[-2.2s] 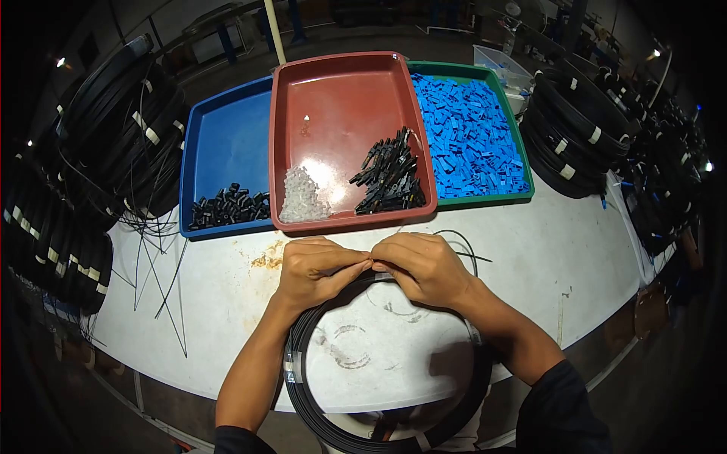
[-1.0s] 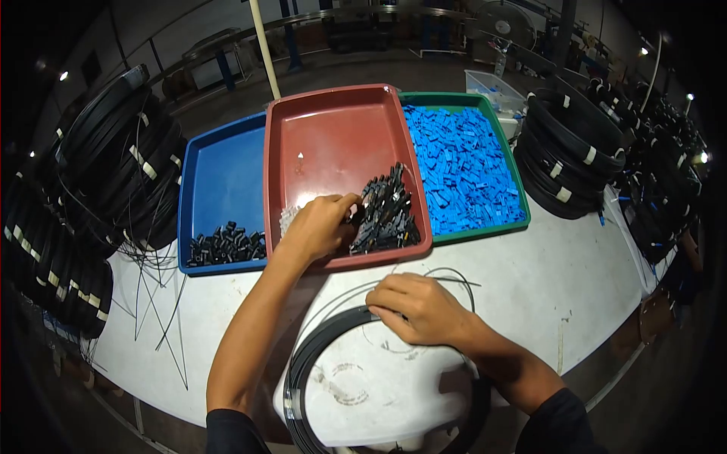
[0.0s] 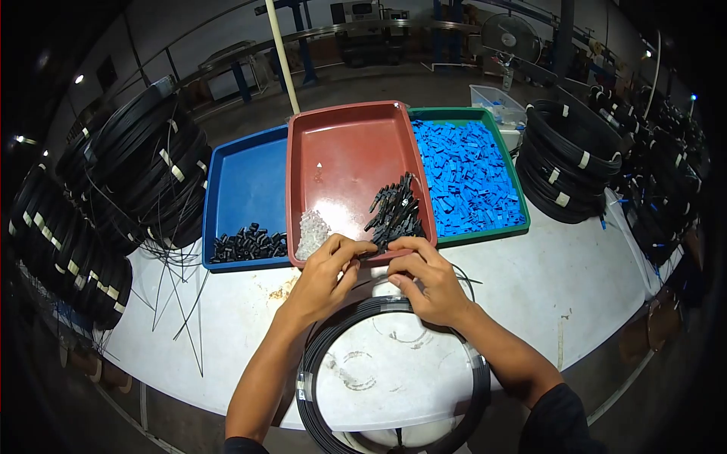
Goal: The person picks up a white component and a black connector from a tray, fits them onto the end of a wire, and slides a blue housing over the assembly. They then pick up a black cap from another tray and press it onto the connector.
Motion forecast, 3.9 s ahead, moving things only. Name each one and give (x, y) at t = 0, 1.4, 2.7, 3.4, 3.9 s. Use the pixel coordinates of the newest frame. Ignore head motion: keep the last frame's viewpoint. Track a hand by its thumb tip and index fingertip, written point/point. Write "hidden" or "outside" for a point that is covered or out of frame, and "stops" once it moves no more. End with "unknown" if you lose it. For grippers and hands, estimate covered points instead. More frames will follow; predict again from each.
black connector: (369, 252) (365, 277) (362, 280) (359, 287) (367, 288)
left hand: (352, 266)/(368, 251) (355, 279)/(352, 262) (359, 290)/(359, 268) (360, 292)/(351, 270) (365, 297)/(365, 281)
right hand: (393, 278)/(392, 271) (384, 304)/(380, 296) (391, 292)/(382, 286) (389, 290)/(381, 283) (385, 296)/(386, 289)

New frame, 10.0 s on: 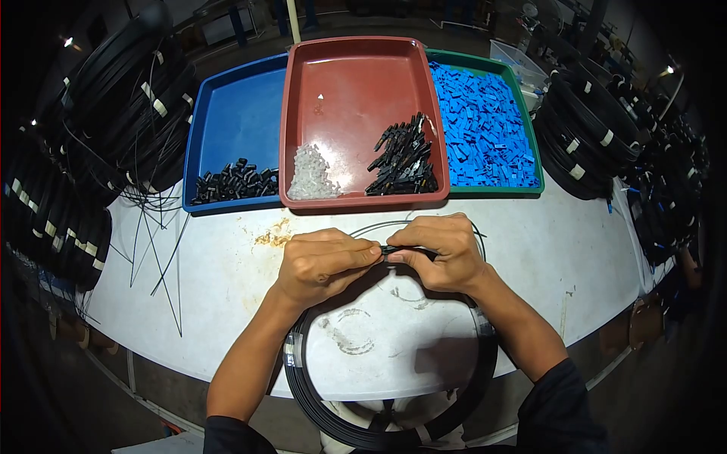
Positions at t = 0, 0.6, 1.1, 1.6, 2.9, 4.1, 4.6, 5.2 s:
coil of black wire: (391, 350) (392, 349) (392, 349) (391, 349) (396, 349) (387, 336) (382, 335) (388, 342)
black connector: (385, 249) (386, 247) (372, 236) (369, 241) (371, 242) stops
left hand: (374, 261)/(378, 252) (373, 260)/(376, 252) (366, 244)/(355, 195) (366, 245)/(333, 252) (298, 195)/(296, 187) (328, 183)/(333, 182) (308, 179)/(311, 177) (323, 169)/(318, 163)
right hand: (393, 254)/(395, 245) (388, 256)/(392, 244) (410, 240)/(396, 231) (415, 248)/(382, 238) (408, 248)/(385, 239) stops

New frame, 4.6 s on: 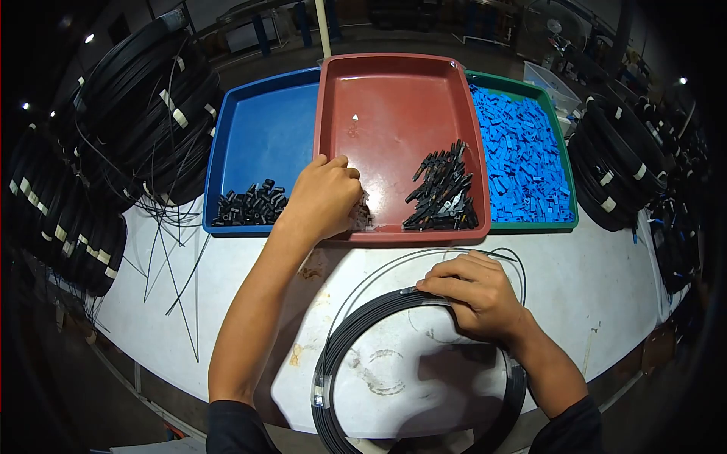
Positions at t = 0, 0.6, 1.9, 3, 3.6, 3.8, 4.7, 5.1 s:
coil of black wire: (418, 381) (422, 387) (429, 400) stops
black connector: (410, 291) (411, 290) (422, 281) (417, 289) (422, 290) (421, 295) (421, 302) (421, 303)
small translucent white component: hidden (365, 196) (401, 283) (400, 289) (407, 296) (405, 301) (406, 310) (405, 311)
left hand: (342, 208)/(345, 206) (362, 202)/(356, 194) (413, 292)/(386, 239) (409, 293)/(396, 269) (418, 318)/(408, 280) (420, 317)/(409, 289) (413, 326)/(405, 305) (415, 327)/(402, 308)
right hand: (448, 293)/(424, 285) (449, 291)/(425, 285) (450, 288)/(440, 278) (454, 295)/(437, 289) (443, 288)/(441, 279) (443, 291)/(440, 286) (442, 299)/(438, 297) (441, 298)/(438, 298)

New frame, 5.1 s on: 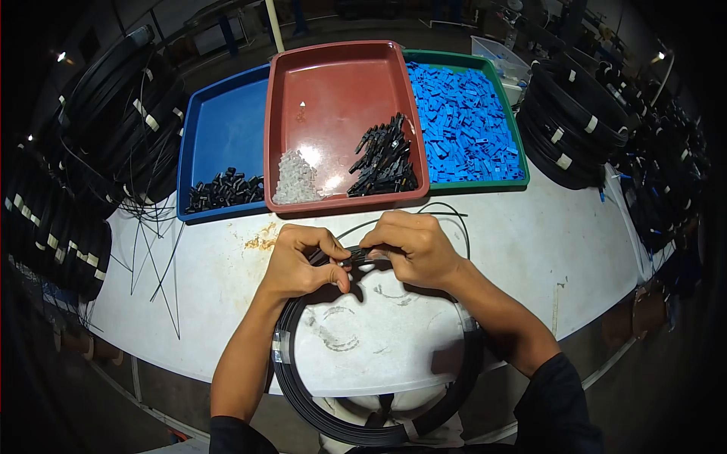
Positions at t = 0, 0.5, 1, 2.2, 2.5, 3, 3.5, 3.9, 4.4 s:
coil of black wire: (378, 346) (381, 347) (393, 347) (414, 313) (410, 315) (383, 344) (374, 350) stops
black connector: (358, 255) (357, 255) hidden hidden hidden hidden (349, 246) (345, 238) (343, 242)
blue connector housing: hidden hidden hidden hidden hidden (337, 186) (314, 235) (316, 239) hidden
left hand: (356, 279)/(343, 262) (354, 273)/(341, 260) (311, 223)/(312, 215) (476, 131)/(479, 128) (484, 128)/(485, 120) (336, 191)/(334, 173) (321, 240)/(326, 232) (332, 244)/(331, 237) (332, 248)/(327, 247)
right hand: (377, 250)/(370, 248) (374, 252)/(370, 246) (365, 258)/(358, 248) (370, 259)/(357, 247) (371, 259)/(360, 247) (370, 258)/(364, 251) (369, 250)/(360, 241) (370, 248)/(358, 238) (366, 261)/(358, 246)

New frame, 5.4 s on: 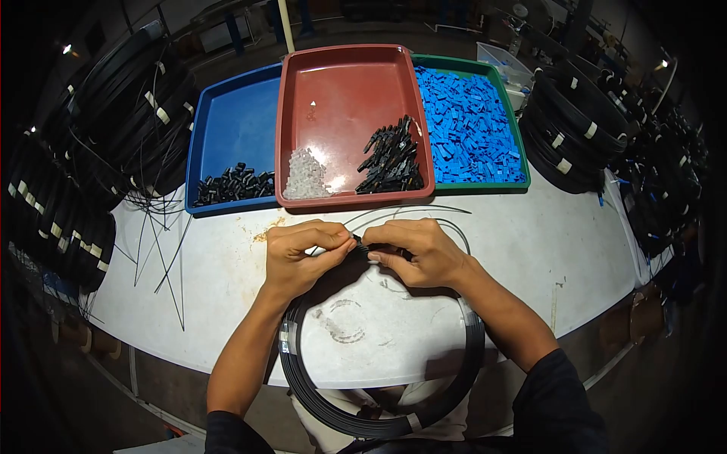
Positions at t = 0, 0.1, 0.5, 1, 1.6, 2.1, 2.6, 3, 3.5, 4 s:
black connector: (359, 242) (360, 242) (360, 241) (360, 241) (360, 227) (355, 234) (366, 242) (369, 242) stops
blue connector housing: hidden hidden hidden hidden (322, 233) (340, 235) (353, 246) stops
left hand: (350, 244)/(347, 240) (351, 245)/(348, 240) (350, 242)/(347, 238) (349, 242)/(346, 238) (335, 239)/(322, 226) (344, 241)/(333, 203) (359, 256)/(347, 213) (357, 253)/(347, 223) (360, 253)/(352, 236) (360, 254)/(353, 232)
right hand: (376, 260)/(366, 243) (375, 261)/(367, 243) (375, 258)/(368, 242) (375, 257)/(367, 241) (387, 243)/(369, 229) (392, 245)/(370, 232) (374, 247)/(376, 235) (378, 246)/(387, 238) stops

